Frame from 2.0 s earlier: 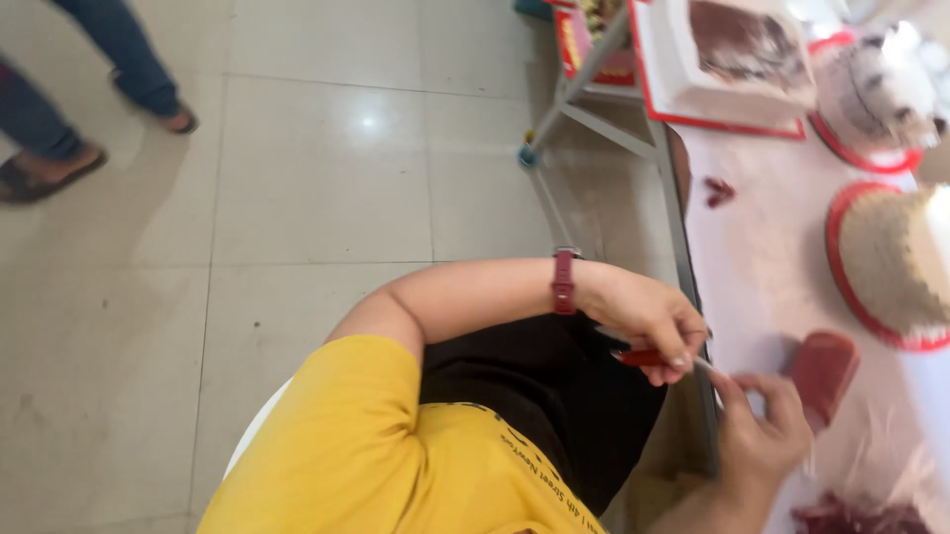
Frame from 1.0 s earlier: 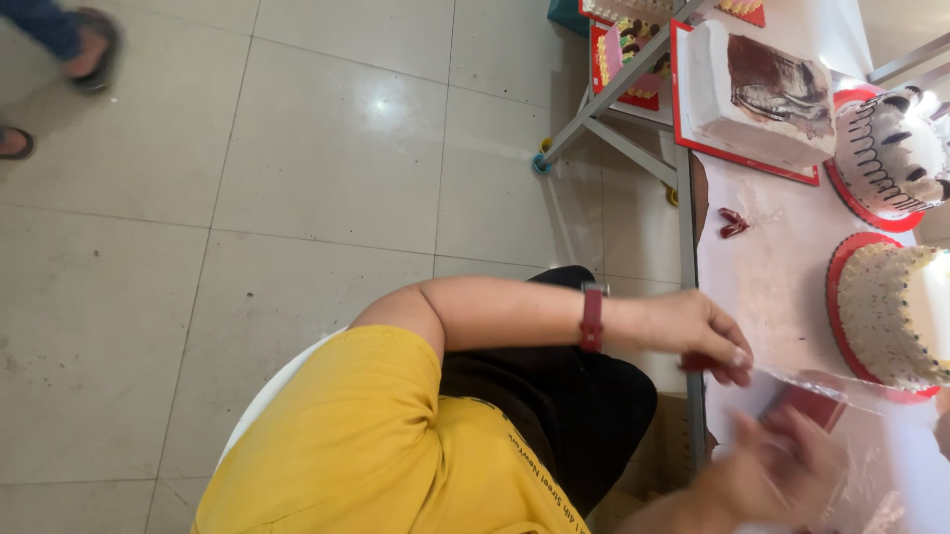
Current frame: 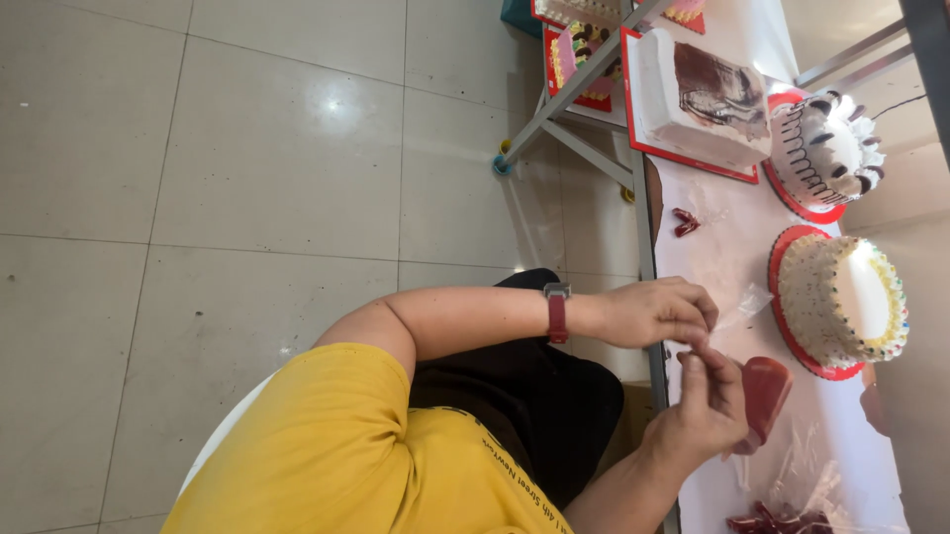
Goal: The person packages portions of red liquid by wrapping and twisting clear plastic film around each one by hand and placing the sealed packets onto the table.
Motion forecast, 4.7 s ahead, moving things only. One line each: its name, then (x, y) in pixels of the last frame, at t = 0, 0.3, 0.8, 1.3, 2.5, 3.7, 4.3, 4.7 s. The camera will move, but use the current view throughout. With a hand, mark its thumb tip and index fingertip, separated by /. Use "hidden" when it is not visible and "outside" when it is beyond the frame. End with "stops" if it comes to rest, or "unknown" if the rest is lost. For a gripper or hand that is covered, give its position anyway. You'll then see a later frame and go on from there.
clear plastic packet of red liquid: (698, 350) (705, 364) (701, 365) (697, 380) (681, 346) (679, 361) (684, 350) (680, 403)
left hand: (700, 344)/(699, 349) (709, 355)/(704, 350) (709, 340)/(710, 349) (709, 378)/(685, 368) (703, 332)/(710, 331) (702, 321)/(701, 303) (674, 337)/(673, 336) (665, 402)/(662, 398)
right hand: (693, 355)/(703, 352) (715, 366)/(718, 364) (737, 419)/(731, 403) (781, 432)/(757, 433) (733, 357)/(737, 343) (701, 343)/(696, 343) (729, 361)/(717, 358) (791, 445)/(775, 437)

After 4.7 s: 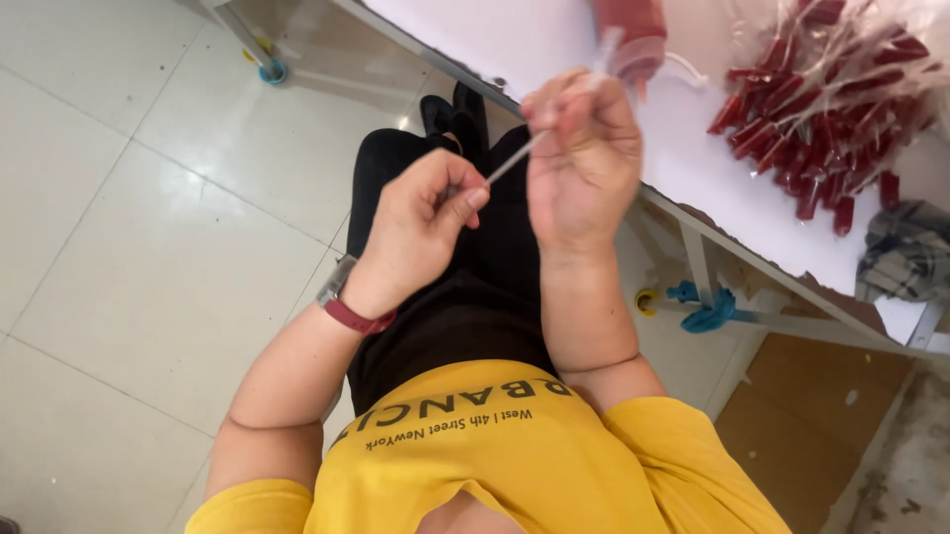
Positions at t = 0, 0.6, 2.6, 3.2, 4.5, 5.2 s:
clear plastic packet of red liquid: (475, 190) (778, 159) hidden hidden hidden hidden
clear plastic packet of red liquid: hidden hidden hidden (397, 121) (401, 96) (404, 149)
left hand: (482, 190)/(476, 192) (432, 142)/(438, 115) unknown
right hand: (577, 107)/(565, 113) (923, 50)/(902, 63) outside (368, 32)/(360, 30) (428, 87)/(385, 84) (431, 151)/(428, 133)

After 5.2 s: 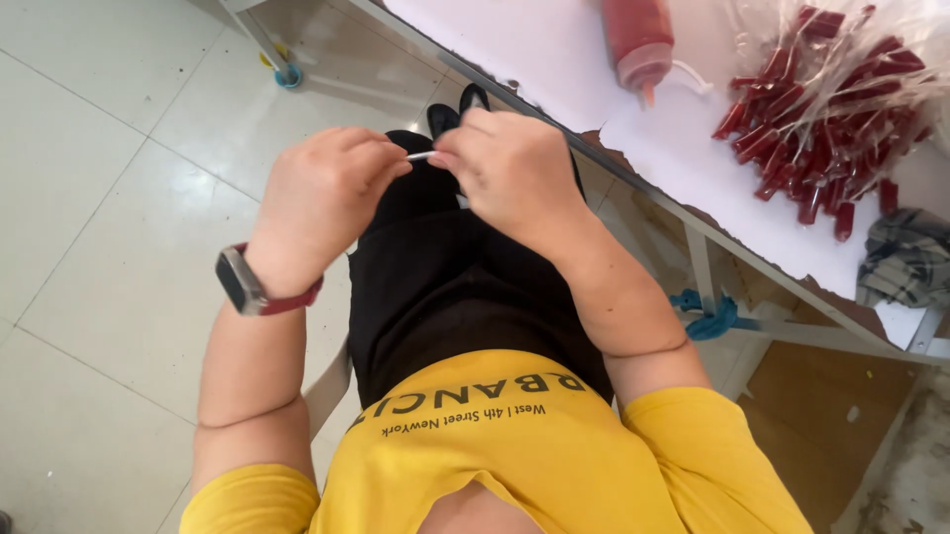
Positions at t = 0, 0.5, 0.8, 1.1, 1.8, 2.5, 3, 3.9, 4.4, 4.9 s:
clear plastic packet of red liquid: (410, 157) (452, 226) (377, 178) (421, 175) (456, 131) (469, 163) (476, 153) (435, 191) (441, 195) (425, 142)
left hand: (398, 165)/(393, 159) (446, 210)/(451, 209) (405, 135)/(418, 132) (420, 175)/(426, 171) (462, 101)/(487, 98) (472, 140)/(480, 135) (465, 154)/(463, 147) (425, 162)/(431, 174) (469, 162)/(435, 153) (415, 117)/(410, 101)
right hand: (437, 162)/(435, 144) (464, 148)/(495, 137) (539, 138)/(539, 129) (561, 136)/(572, 130) (428, 133)/(459, 133) (488, 134)/(487, 126) (484, 129)/(482, 124) (528, 137)/(509, 136) (591, 54)/(570, 73) (502, 93)/(488, 95)

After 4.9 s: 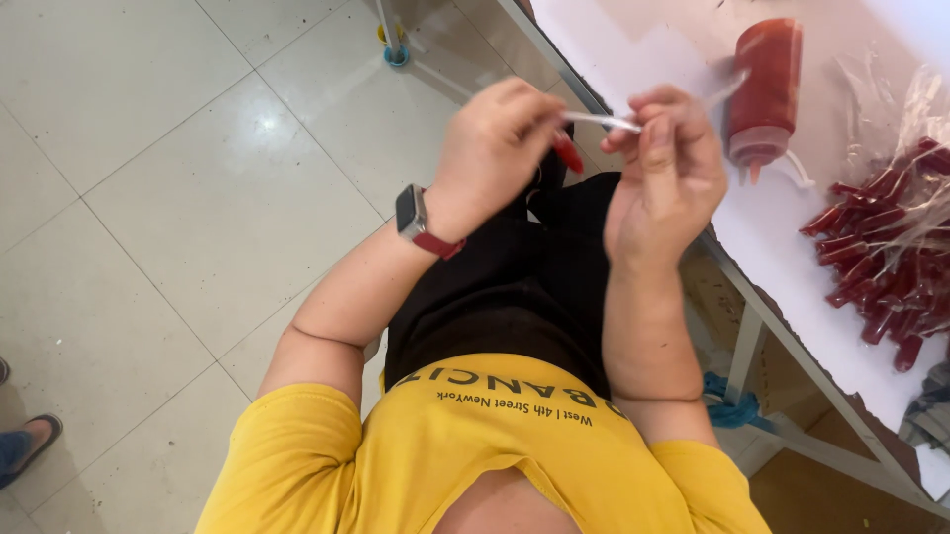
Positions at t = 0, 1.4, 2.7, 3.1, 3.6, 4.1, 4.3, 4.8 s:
clear plastic packet of red liquid: (566, 148) (574, 151) (632, 235) (804, 306) hidden hidden hidden hidden
clear plastic packet of red liquid: hidden hidden hidden hidden hidden hidden outside (589, 69)
left hand: (560, 124)/(562, 109) (562, 125)/(563, 89) (622, 240)/(626, 237) (582, 154)/(599, 120) (545, 90)/(550, 70) outside outside (588, 50)/(607, 50)
right hand: (664, 125)/(647, 124) (581, 137)/(586, 131) (795, 205)/(780, 211) outside outside (869, 240)/(906, 230) (831, 225)/(860, 213) (615, 24)/(604, 22)

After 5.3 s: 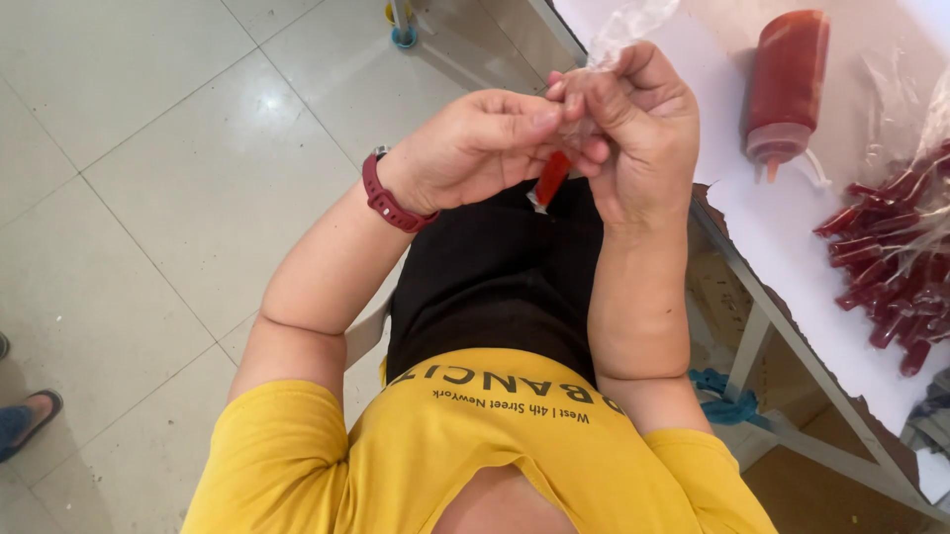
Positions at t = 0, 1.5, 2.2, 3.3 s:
clear plastic packet of red liquid: (554, 172) (561, 119) (557, 142) (549, 162)
left hand: (543, 118)/(579, 128) (555, 90)/(567, 102) (562, 125)/(568, 126) (554, 170)/(560, 174)
right hand: (599, 76)/(598, 69) (601, 133)/(565, 108) (577, 155)/(562, 134) (656, 181)/(663, 168)

